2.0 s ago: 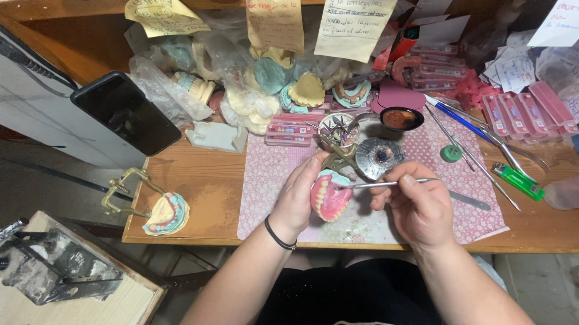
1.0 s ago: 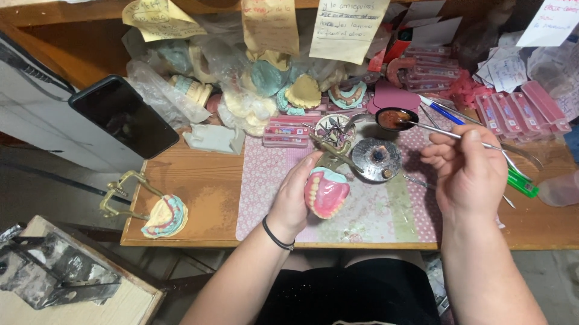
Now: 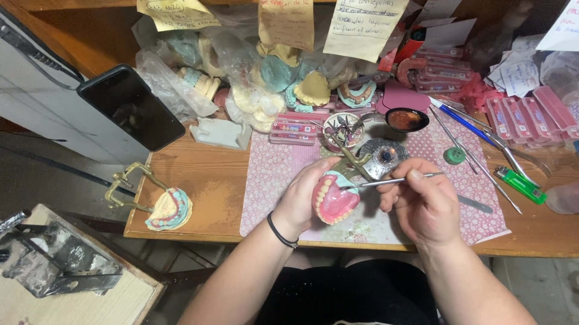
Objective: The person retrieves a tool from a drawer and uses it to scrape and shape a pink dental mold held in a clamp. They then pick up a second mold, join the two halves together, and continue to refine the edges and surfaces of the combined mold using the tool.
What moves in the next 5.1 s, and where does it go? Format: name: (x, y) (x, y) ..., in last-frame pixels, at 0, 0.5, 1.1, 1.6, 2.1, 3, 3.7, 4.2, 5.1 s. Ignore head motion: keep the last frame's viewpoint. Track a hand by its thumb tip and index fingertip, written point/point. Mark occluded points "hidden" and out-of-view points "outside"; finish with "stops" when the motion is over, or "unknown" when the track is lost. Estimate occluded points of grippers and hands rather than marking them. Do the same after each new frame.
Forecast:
metal wax spatula: (392, 181) (405, 193) (397, 211) (462, 142) (441, 180) (394, 210) (463, 162) (467, 161) (385, 222)
left hand: (336, 162)/(353, 155) (331, 164)/(351, 159) (321, 161)/(344, 156) (316, 159)/(337, 152) (315, 158)/(335, 152) (316, 161)/(337, 153) (313, 160)/(332, 153) (305, 161)/(317, 150) (314, 163)/(334, 159)
right hand: (414, 174)/(398, 174) (424, 190)/(407, 192) (411, 216)/(395, 208) (473, 136)/(457, 135) (455, 176)/(435, 174) (404, 214)/(386, 206) (465, 155)/(449, 153) (475, 157)/(457, 152) (401, 229)/(383, 219)

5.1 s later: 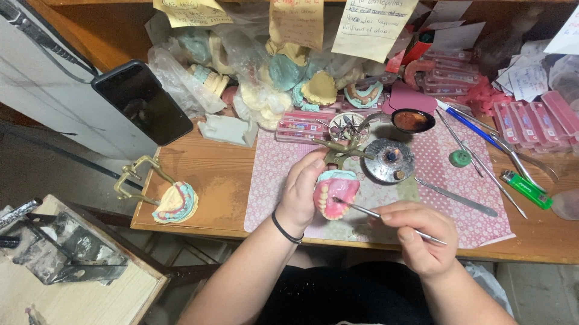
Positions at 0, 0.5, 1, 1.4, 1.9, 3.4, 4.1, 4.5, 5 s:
metal wax spatula: (389, 220) (399, 223) (440, 173) (440, 175) (458, 167) (408, 201) (406, 209) (398, 215) (437, 172)
right hand: (404, 228)/(387, 218) (411, 234)/(393, 225) (452, 171)/(437, 169) (452, 171)/(438, 169) (470, 163)/(456, 160) (414, 206)/(399, 200) (416, 218)/(397, 210) (409, 220)/(394, 213) (445, 165)/(436, 167)

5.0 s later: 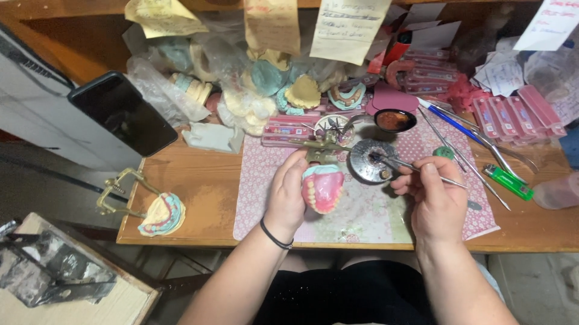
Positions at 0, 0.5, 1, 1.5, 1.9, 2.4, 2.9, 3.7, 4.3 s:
metal wax spatula: (421, 171) (428, 172) (425, 177) (379, 207) (379, 217) (379, 219) (371, 223) (365, 228) (370, 227)
left hand: (300, 162)/(316, 154) (303, 160)/(320, 158) (303, 165)/(317, 167) (303, 166)/(317, 170) (304, 165)/(318, 169) (302, 159)/(310, 174) (301, 159)/(308, 176) (301, 160)/(312, 172) (301, 159)/(316, 168)
right hand: (428, 164)/(419, 166) (433, 168)/(423, 167) (432, 172)/(421, 170) (387, 217)/(372, 208) (388, 222)/(371, 213) (386, 225)/(371, 216) (382, 229)/(368, 219) (375, 237)/(361, 222) (376, 235)/(364, 223)

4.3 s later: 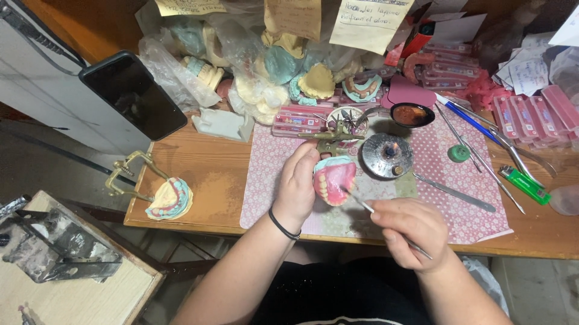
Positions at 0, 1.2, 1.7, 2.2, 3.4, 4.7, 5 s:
pink upper denture mold on brass hinge: (334, 180) (331, 176) (324, 174) (321, 172) outside outside (24, 316)
blue and yellow lower dental mold on brass frame: (169, 199) (169, 199) (169, 199) (169, 199) (169, 199) (172, 197) (185, 200)
metal wax spatula: (387, 223) (385, 227) (476, 149) (483, 153) (444, 176) stops
left hand: (313, 150)/(328, 161) (309, 148)/(318, 161) (298, 154)/(315, 144) (299, 147)/(307, 162) outside/(74, 290) (78, 311)/(76, 294) (65, 292)/(48, 275)
right hand: (387, 231)/(375, 219) (393, 239)/(378, 225) (472, 144)/(462, 138) (488, 183)/(482, 154) outside (130, 174)/(124, 181) (150, 178)/(156, 182)

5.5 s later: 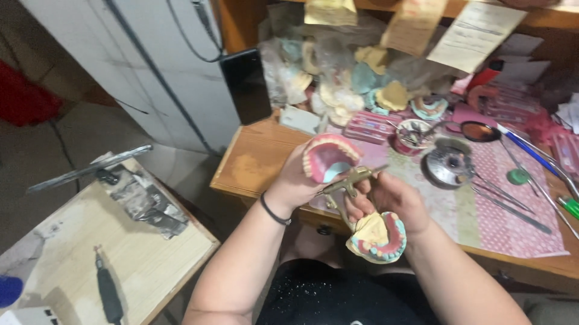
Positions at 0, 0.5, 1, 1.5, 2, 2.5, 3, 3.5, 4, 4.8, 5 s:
pink upper denture mold on brass hinge: (331, 160) (382, 162) (390, 170) (378, 151) (401, 158) (387, 154) (206, 188) (220, 215) (392, 172) (425, 172) (421, 169)
blue and yellow lower dental mold on brass frame: (377, 237) (395, 231) (399, 237) (380, 194) (388, 187) (377, 184) (222, 212) (233, 242) (377, 196) (408, 198) (408, 193)
pinkish plastic torch bottle: outside outside outside outside outside outside outside outside outside outside (517, 221)
left hand: (355, 181)/(345, 154) (402, 184)/(399, 162) (404, 189)/(411, 162) (389, 152)/(388, 139) (372, 147)/(400, 138) (390, 195)/(387, 133) (244, 222)/(186, 169) (255, 240)/(202, 192) (387, 213)/(387, 151) (428, 210)/(428, 151) (425, 206)/(425, 148)
right hand: (384, 173)/(364, 191) (429, 172)/(394, 176) (428, 171)/(397, 186) (407, 211)/(387, 172) (399, 203)/(401, 165) (397, 195)/(400, 159) (305, 188)/(340, 150) (249, 250)/(234, 213) (533, 279)/outside outside (512, 231)/(552, 212)

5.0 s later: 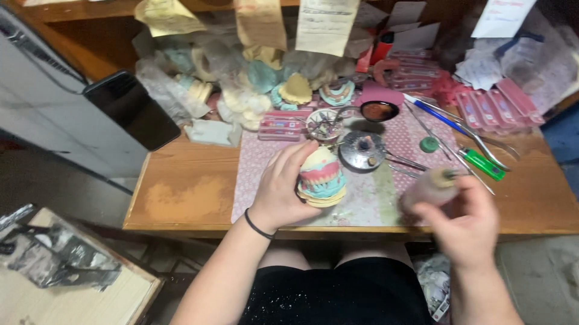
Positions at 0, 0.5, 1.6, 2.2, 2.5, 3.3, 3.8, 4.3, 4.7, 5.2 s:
pink upper denture mold on brass hinge: (318, 167) (319, 171) (327, 181) (316, 178) (318, 180) (313, 179) stops
blue and yellow lower dental mold on brass frame: (323, 190) (321, 195) (333, 206) (325, 201) stops
pinkish plastic torch bottle: (429, 192) (366, 197) (483, 183) (544, 184) stops
long thin metal carving tool: (465, 166) (465, 166) (465, 166) (465, 166) (465, 165) (404, 169) (397, 180) (386, 173) (398, 180) (396, 169)
left hand: (332, 202)/(315, 146) (331, 206)/(316, 152) (333, 233)/(319, 162) (324, 230)/(308, 161) (324, 229)/(314, 159) (324, 231)/(311, 160) (324, 228)/(311, 159) stops
right hand: (419, 207)/(449, 180) (357, 219)/(370, 182) (469, 195)/(503, 172) (554, 191)/outside (479, 183)/(484, 175) (373, 175)/(371, 173) (357, 179)/(367, 175) (357, 178)/(365, 173) (357, 180)/(366, 179) (357, 176)/(365, 173)

